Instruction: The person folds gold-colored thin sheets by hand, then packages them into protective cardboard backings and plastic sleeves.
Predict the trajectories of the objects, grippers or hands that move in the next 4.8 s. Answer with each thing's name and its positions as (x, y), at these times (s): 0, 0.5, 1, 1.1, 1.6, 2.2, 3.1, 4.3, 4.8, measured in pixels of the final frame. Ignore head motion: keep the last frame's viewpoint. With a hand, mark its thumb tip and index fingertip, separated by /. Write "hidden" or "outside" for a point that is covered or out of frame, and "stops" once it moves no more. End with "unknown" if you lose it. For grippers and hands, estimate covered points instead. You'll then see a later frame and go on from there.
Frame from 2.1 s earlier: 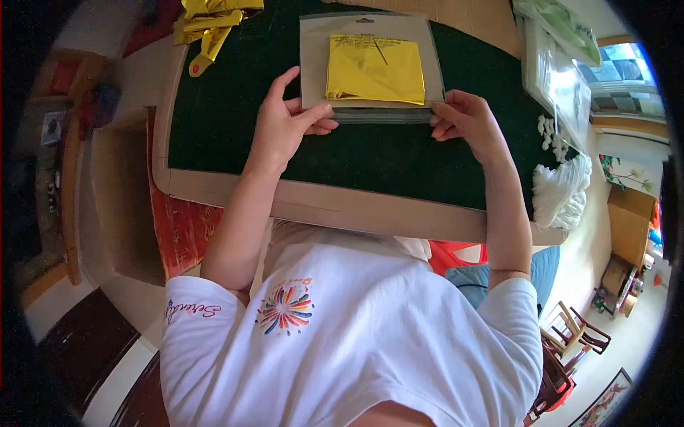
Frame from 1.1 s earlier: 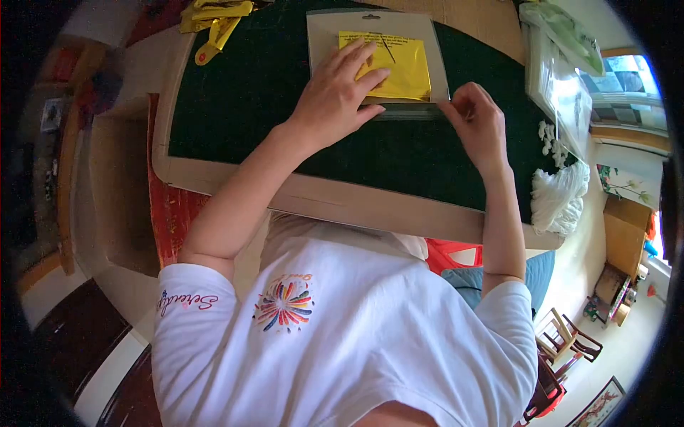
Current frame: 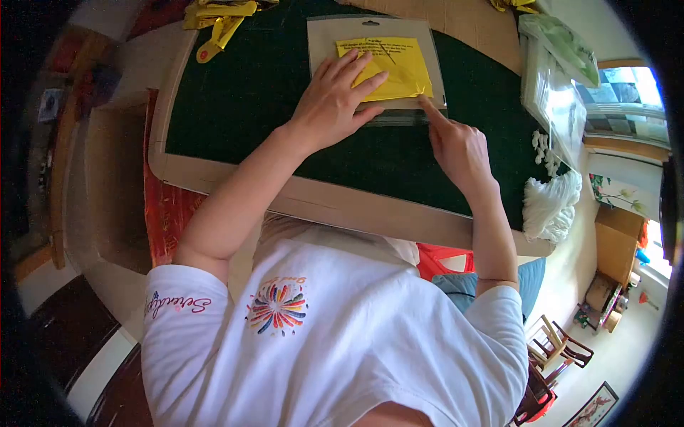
clear plastic sleeve with cardboard backing and folded gold sheet: (376, 69) (377, 67) (377, 68) (375, 66) (377, 67) (373, 65) (383, 55) (383, 71) (383, 71)
small white string bundle: (537, 139) (537, 139) (537, 139) (537, 139) (537, 139) (537, 139) (537, 139) (537, 139) (509, 115)
left hand: (376, 105)/(385, 74) (349, 79)/(359, 51) (335, 81)/(345, 58) (337, 79)/(349, 58) (340, 81)/(355, 60) (401, 85)/(401, 58) (404, 93)/(414, 73) (381, 104)/(388, 82) (339, 109)/(346, 92)
right hand: (437, 128)/(423, 98) (410, 120)/(393, 101) (385, 129)/(361, 101) (395, 133)/(373, 100) (391, 126)/(370, 93) (430, 63)/(423, 41) (449, 108)/(455, 84) (488, 131)/(486, 110) (514, 120)/(513, 113)

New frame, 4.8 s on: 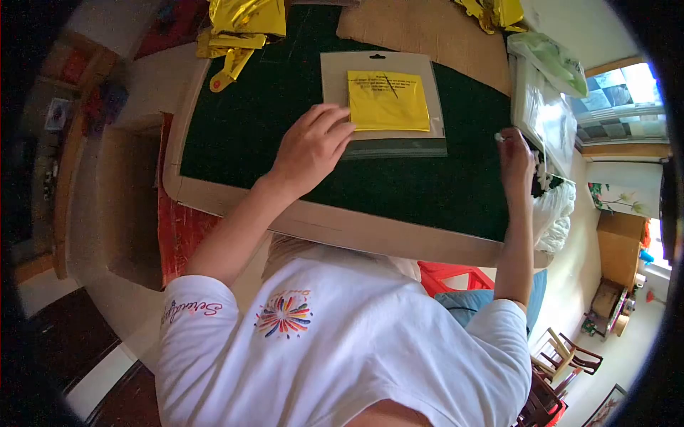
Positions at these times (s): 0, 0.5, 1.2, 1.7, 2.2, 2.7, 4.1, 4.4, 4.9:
small white string bundle: (499, 137) (438, 142) (401, 143) hidden hidden hidden hidden hidden hidden
thin translucent straw: hidden hidden hidden hidden hidden hidden (460, 85) (355, 155) (356, 146)
left hand: (345, 139)/(351, 124) (391, 138)/(397, 120) (383, 128)/(397, 114) (390, 132)/(399, 116) (394, 126)/(396, 114) (388, 138)/(399, 118) (361, 95)/(373, 77) (358, 100)/(371, 90) (360, 103)/(370, 92)
right hand: (504, 140)/(503, 134) (448, 147)/(445, 142) (414, 148)/(413, 143) (411, 156)/(406, 129) (409, 157)/(403, 124) (515, 88)/(511, 81) (463, 127)/(455, 104) (365, 193)/(355, 176) (365, 142)/(375, 138)

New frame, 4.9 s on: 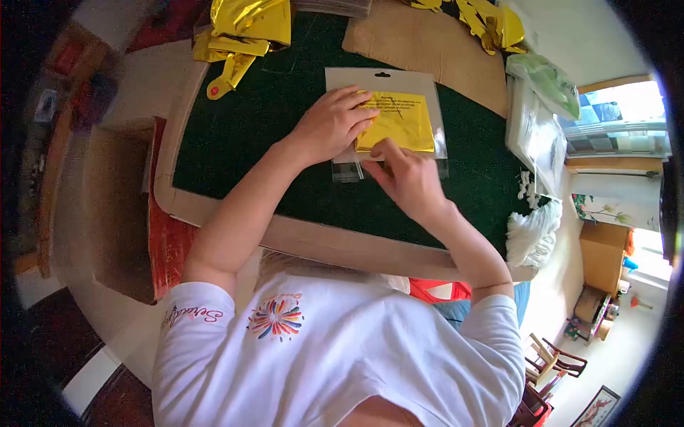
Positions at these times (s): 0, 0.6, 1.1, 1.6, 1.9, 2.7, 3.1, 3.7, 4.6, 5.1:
thin translucent straw: (358, 168) (352, 152) hidden hidden hidden hidden hidden hidden hidden hidden
left hand: (363, 121)/(373, 110) (362, 121)/(374, 110) (361, 119)/(373, 111) (360, 119)/(373, 110) (363, 119)/(373, 111) (367, 127)/(373, 107) (371, 155)/(375, 139) (367, 158)/(376, 146) (405, 177)/(406, 174) (418, 167)/(417, 160)
right hand: (367, 164)/(378, 160) (375, 187)/(358, 161) (373, 190)/(351, 161) (370, 186)/(348, 153) (373, 187)/(355, 157) (390, 133)/(382, 103) (389, 132)/(383, 105) (408, 127)/(401, 102) (409, 126)/(402, 105) unknown

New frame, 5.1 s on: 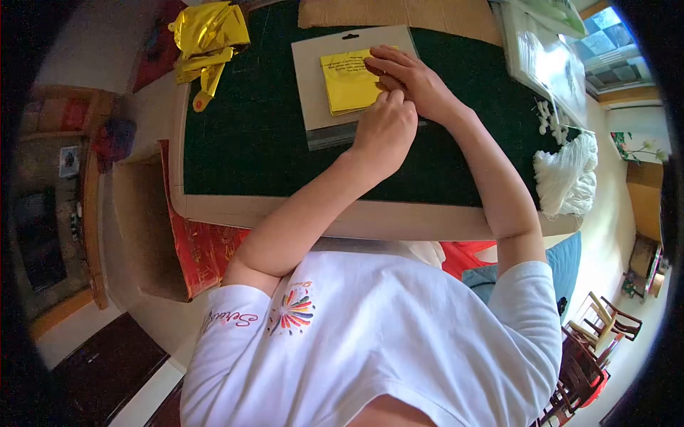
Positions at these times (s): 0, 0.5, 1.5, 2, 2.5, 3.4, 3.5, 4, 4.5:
left hand: (405, 118)/(403, 111) (426, 128)/(425, 117) (430, 129)/(430, 120) (431, 127)/(431, 123) (201, 122)/(204, 124) (119, 72)/(126, 67) (139, 64)/(142, 63) (214, 58)/(214, 47) (341, 133)/(359, 108)

